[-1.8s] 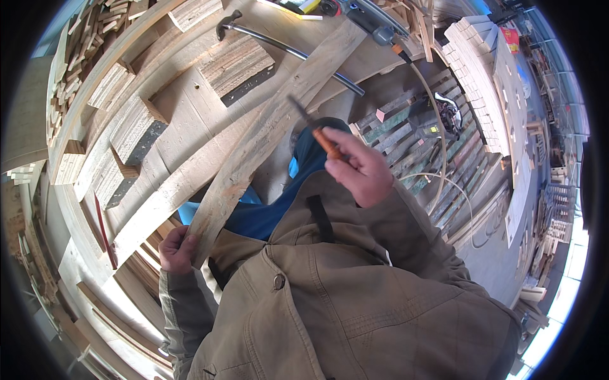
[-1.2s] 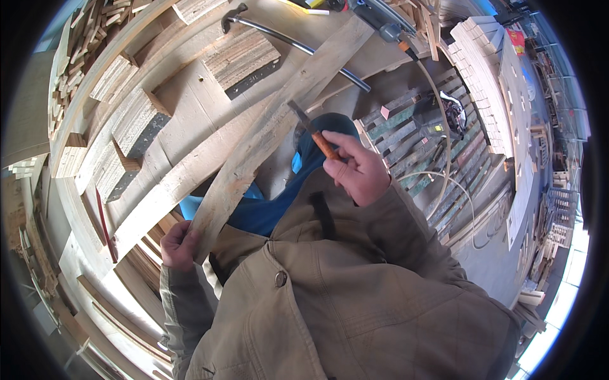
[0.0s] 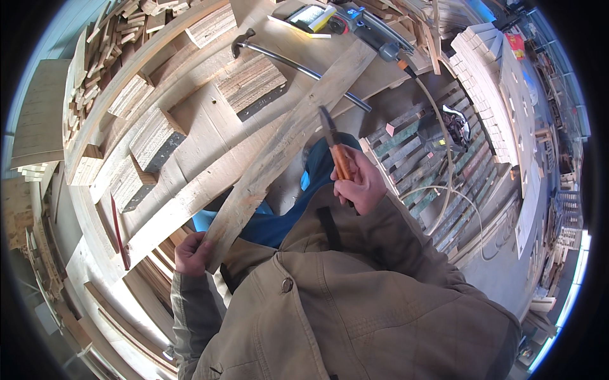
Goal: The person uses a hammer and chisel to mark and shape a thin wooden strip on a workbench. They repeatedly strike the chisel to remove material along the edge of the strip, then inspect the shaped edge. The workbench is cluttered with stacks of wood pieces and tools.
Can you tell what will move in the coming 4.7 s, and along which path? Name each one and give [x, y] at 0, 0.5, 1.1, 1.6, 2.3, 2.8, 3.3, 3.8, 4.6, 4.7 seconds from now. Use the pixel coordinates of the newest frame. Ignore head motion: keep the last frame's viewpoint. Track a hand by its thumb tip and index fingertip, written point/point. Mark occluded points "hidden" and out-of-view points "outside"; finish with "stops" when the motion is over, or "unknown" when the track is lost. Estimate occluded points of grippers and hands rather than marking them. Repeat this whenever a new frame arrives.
long thin wooden strip: [284, 144] [280, 150] [277, 155] [263, 165] [244, 184] [150, 186] [74, 241] [181, 110] [238, 140] [239, 142]
orange-handled pliers: [336, 147] [334, 129] [323, 137] [325, 137] [314, 158] [294, 170] [305, 168] [317, 168] [284, 185] [282, 186]
left hand: [208, 242]/[209, 235] [211, 242]/[209, 234] [209, 247]/[204, 236] [161, 254]/[177, 238] [268, 217]/[236, 165] [137, 203]/[138, 160] [36, 252]/[36, 206] [180, 155]/[172, 144] [231, 164]/[223, 151] [231, 165]/[225, 152]
right hand: [339, 183]/[337, 151] [313, 143]/[318, 135] [303, 138]/[304, 136] [304, 138]/[304, 135] [293, 159]/[292, 143] [281, 204]/[281, 184] [295, 201]/[295, 186] [305, 200]/[306, 185] [296, 218]/[279, 206] [295, 218]/[277, 207]

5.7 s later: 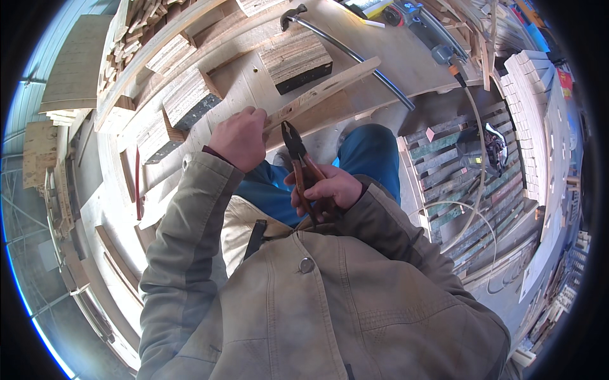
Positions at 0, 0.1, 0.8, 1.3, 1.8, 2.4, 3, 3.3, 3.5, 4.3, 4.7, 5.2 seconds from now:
orange-handled pliers: [301, 161] [301, 160] [303, 161] [299, 189] [310, 157] [307, 154] [308, 158] [315, 152] [320, 150] [311, 152] [312, 161] [314, 164]
left hand: [263, 133]/[259, 126] [264, 133]/[258, 125] [265, 134]/[259, 125] [263, 131]/[259, 124] [264, 133]/[257, 122] [258, 130]/[258, 124] [259, 131]/[259, 125] [258, 130]/[259, 125] [260, 134]/[259, 125] [260, 132]/[258, 122] [279, 131]/[263, 117] [284, 125]/[255, 124]
right hand: [311, 195]/[290, 182] [312, 194]/[291, 181] [312, 191]/[296, 180] [310, 216]/[296, 204] [313, 188]/[308, 176] [312, 181]/[315, 169] [313, 188]/[316, 175] [325, 171]/[329, 163] [330, 162]/[337, 158] [315, 172]/[320, 170] [315, 184]/[321, 177] [317, 185]/[323, 178]

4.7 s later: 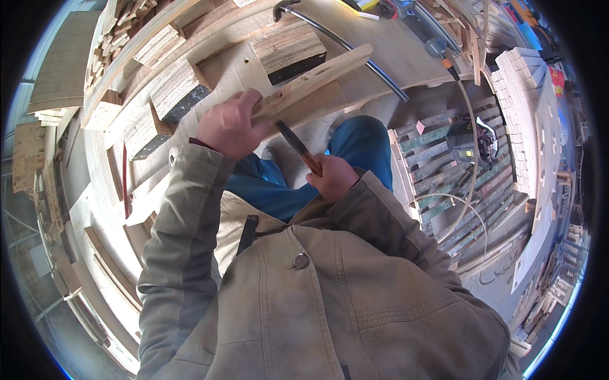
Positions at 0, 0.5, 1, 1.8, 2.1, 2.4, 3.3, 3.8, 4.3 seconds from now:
left hand: [270, 122]/[255, 108] [276, 116]/[246, 116] [275, 114]/[245, 115] [280, 117]/[246, 121] [278, 119]/[248, 119] [267, 124]/[249, 117] [254, 121]/[251, 116] [254, 119]/[255, 116] [255, 119]/[256, 115]

